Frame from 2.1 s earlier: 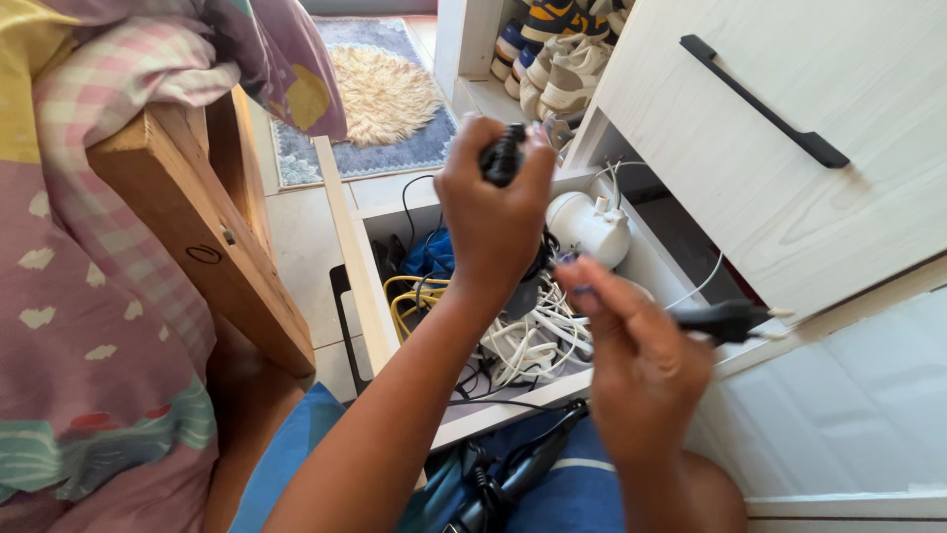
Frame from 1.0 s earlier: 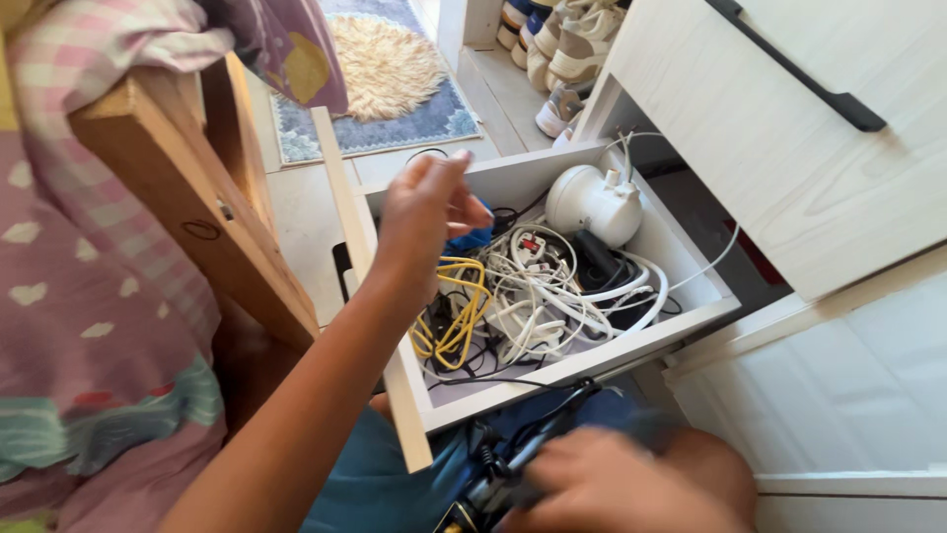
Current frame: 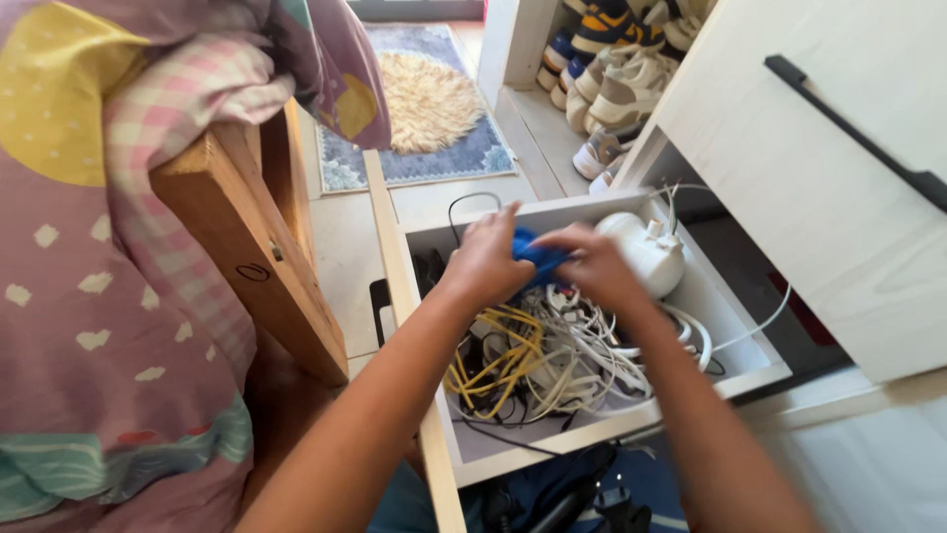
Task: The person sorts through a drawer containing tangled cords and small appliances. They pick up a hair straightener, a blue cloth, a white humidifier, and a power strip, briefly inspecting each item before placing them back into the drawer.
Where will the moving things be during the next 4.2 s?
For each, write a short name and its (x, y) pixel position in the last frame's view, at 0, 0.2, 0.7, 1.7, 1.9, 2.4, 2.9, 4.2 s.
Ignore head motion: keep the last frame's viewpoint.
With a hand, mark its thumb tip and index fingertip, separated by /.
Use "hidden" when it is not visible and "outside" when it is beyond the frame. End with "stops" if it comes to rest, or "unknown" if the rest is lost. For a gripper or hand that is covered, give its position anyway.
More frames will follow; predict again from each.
blue cloth: (536, 256) (595, 239) (718, 251) hidden hidden hidden hidden hidden
tall light wood drawer with black handle: (836, 163) (836, 163) (836, 163) (798, 121) (649, 219) (680, 188) (747, 188) (871, 160)
left hand: (525, 263)/(508, 197) (556, 266)/(548, 212) (549, 263)/(528, 242) (688, 215)/(670, 110) (894, 277)/(942, 82) outside outside (489, 348)/(491, 302)
right hand: (551, 267)/(536, 245) (634, 213)/(631, 186) (700, 252)/(698, 219) (848, 255)/(844, 177) unknown

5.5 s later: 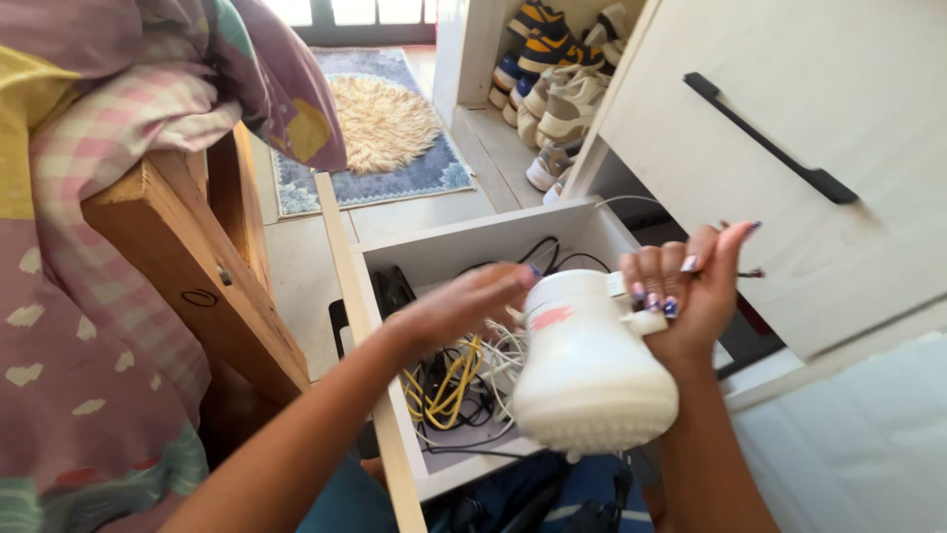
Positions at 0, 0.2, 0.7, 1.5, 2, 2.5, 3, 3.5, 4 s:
white bell-shaped appliance: (589, 360) (572, 373) (539, 337) (551, 316) (578, 389) outside outside (280, 529) (278, 508)
left hand: (530, 277)/(533, 276) (576, 314)/(567, 297) (495, 257)/(534, 284) (502, 269)/(508, 276) (554, 355)/(528, 310) (295, 430)/(332, 376) (245, 423)/(271, 416) (324, 403)/(327, 403) (293, 403)/(296, 406)
right hand: (762, 224)/(695, 267) (726, 226)/(663, 260) (641, 283)/(659, 214) (583, 369)/(620, 263) (636, 460)/(637, 309) outside/(462, 423) outside/(245, 515) outside/(286, 506) outside/(244, 499)

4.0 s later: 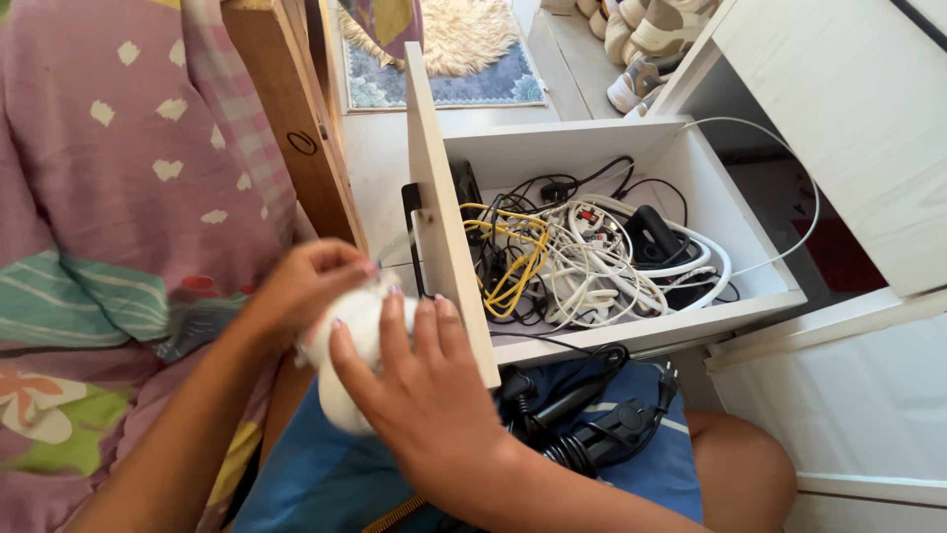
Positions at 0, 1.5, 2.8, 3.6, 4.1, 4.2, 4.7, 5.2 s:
white bell-shaped appliance: (355, 352) (375, 258) stops
white power strip with cord: (577, 289) (577, 289) (581, 266) (641, 236) (659, 154) (638, 162) (608, 164) (574, 129)
yellow cable: (506, 259) (506, 259) (569, 173) (524, 238) stops
left hand: (372, 266)/(371, 273) (601, 261)/(619, 215) (552, 138)/(563, 118) (622, 250)/(616, 232) (649, 187)/(648, 121) (644, 192)/(637, 134) (631, 113)/(619, 95) (569, 35)/(550, 45)
right hand: (379, 411)/(342, 322) (608, 270)/(626, 201) (605, 258)/(604, 239) (682, 264)/(650, 230) (662, 207)/(658, 199) (635, 214)/(631, 199) (651, 214)/(644, 204) (657, 197)/(651, 179)

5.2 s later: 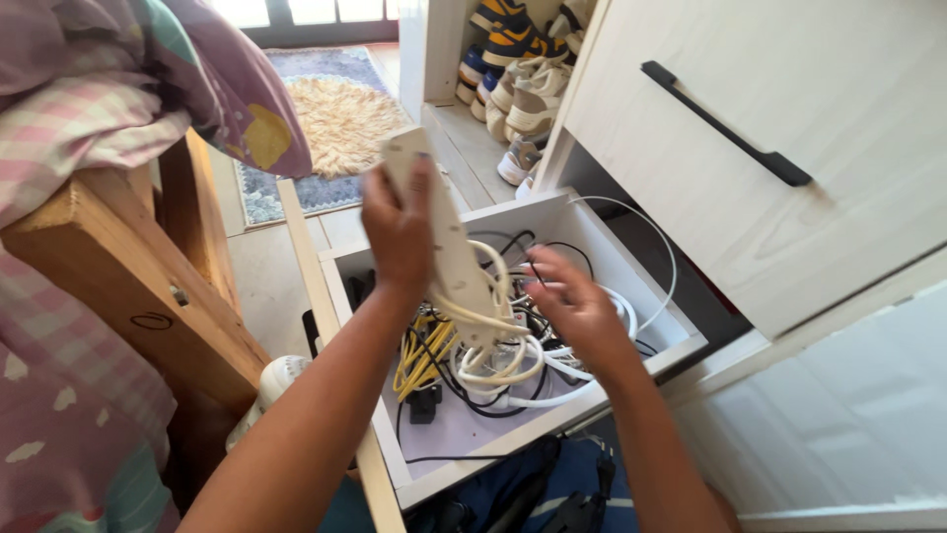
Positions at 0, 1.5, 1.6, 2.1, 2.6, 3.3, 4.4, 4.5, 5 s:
white power strip with cord: (444, 244) (488, 192) (474, 185) outside outside (391, 177) (388, 191) (384, 191) (423, 195)
left hand: (418, 162)/(407, 168) (551, 264)/(506, 233) (549, 262)/(526, 228) outside (400, 27)/outside (425, 193)/(439, 182) (424, 211)/(448, 190) (423, 214)/(447, 185) (451, 241)/(471, 206)
right hand: (540, 288)/(533, 268) (553, 308)/(558, 267) (561, 301)/(559, 265) (590, 342)/(581, 336) (652, 274)/(639, 268) (532, 285)/(530, 260) (520, 288)/(524, 287) (521, 287)/(524, 286) (531, 273)/(531, 233)

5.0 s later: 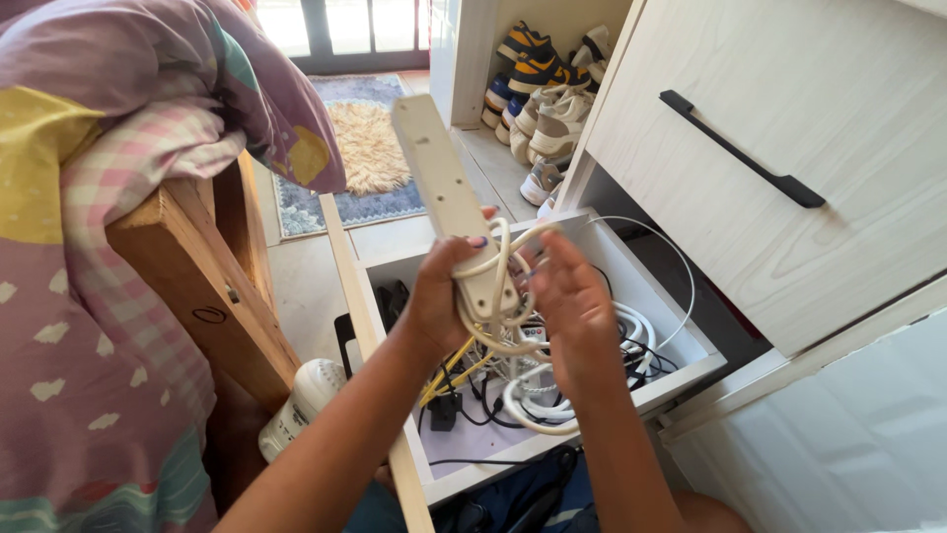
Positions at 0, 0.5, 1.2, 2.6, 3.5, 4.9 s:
white power strip with cord: (451, 204) (435, 213) (439, 85) (274, 82) (435, 200) (500, 265)
left hand: (475, 247)/(494, 216) (439, 231)/(466, 210) (442, 101)/(476, 64) (287, 88)/(320, 59) (472, 223)/(463, 214) (501, 245)/(481, 260)
right hand: (549, 278)/(550, 242) (529, 315)/(511, 299) (515, 372)/(525, 329) (527, 367)/(520, 367) (844, 165)/(837, 201) (513, 287)/(545, 229)

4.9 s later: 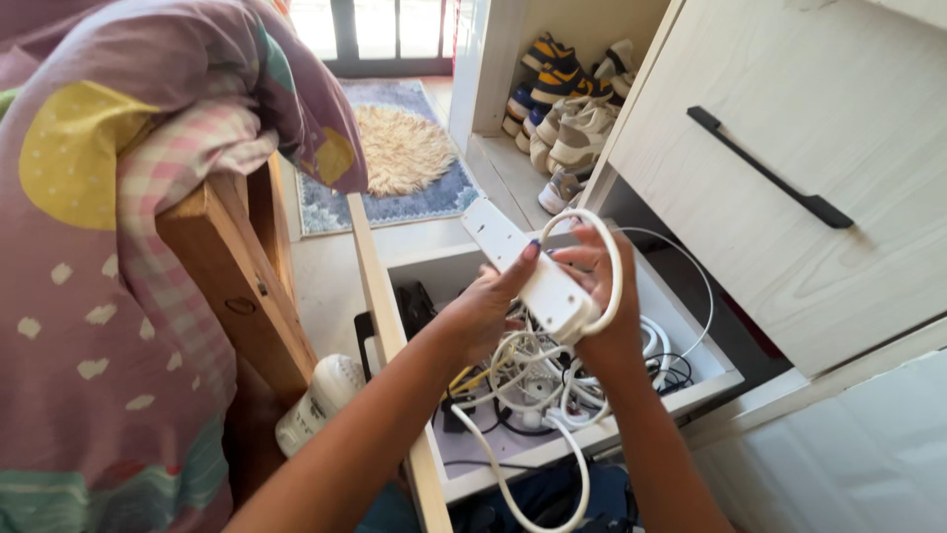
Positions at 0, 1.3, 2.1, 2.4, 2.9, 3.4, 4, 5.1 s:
white power strip with cord: (530, 269) (554, 250) (596, 345) (534, 211) (514, 340) (584, 375) (553, 293) (319, 132)
left hand: (531, 249)/(506, 264) (580, 276)/(525, 262) (620, 304)/(591, 292) (568, 230)/(502, 191) (584, 385)/(563, 317) (619, 427)/(597, 292) (588, 317)/(548, 232) (389, 125)/(381, 96)
right hand: (545, 291)/(578, 236) (574, 313)/(577, 299) (599, 265)/(598, 269) (555, 325)/(544, 329) (604, 335)/(610, 321) (608, 312)/(601, 313) (600, 345)/(594, 320) (676, 336)/(690, 297)

